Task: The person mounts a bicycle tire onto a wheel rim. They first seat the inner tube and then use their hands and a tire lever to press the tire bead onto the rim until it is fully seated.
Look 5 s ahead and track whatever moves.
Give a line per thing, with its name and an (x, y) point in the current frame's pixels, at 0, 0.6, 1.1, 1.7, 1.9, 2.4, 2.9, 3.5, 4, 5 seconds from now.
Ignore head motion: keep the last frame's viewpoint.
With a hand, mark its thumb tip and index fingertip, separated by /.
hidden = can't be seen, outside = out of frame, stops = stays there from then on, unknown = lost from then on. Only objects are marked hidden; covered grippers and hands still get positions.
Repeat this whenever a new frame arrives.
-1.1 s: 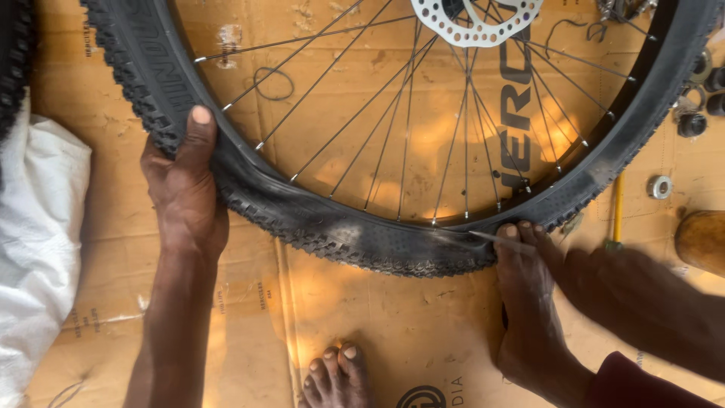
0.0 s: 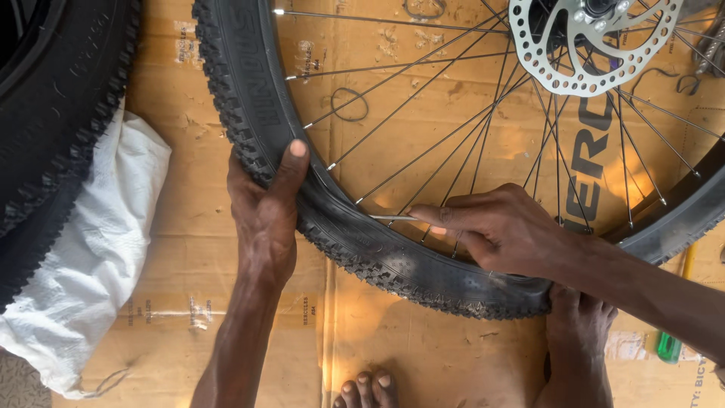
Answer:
green-handled screwdriver with steel shaft: (419, 220) (416, 195) (416, 211) (398, 196) (408, 210) (428, 236) (422, 229) (415, 222) (428, 219) (374, 292)
left hand: (303, 149)/(281, 138) (295, 150)/(280, 128) (289, 150)/(272, 124) (288, 154)/(271, 125) (287, 157)/(274, 127) (293, 160)/(270, 124) (293, 156)/(273, 127) (293, 157)/(272, 126) (292, 157)/(272, 124) (295, 164)/(276, 131)
right hand: (463, 228)/(419, 209) (423, 197)/(408, 199) (418, 214)/(398, 206) (398, 205)/(395, 200) (356, 254)/(357, 228) (457, 249)/(419, 229) (442, 227)/(392, 222) (439, 223)/(401, 214) (435, 226)/(417, 242) (357, 310)/(357, 306)

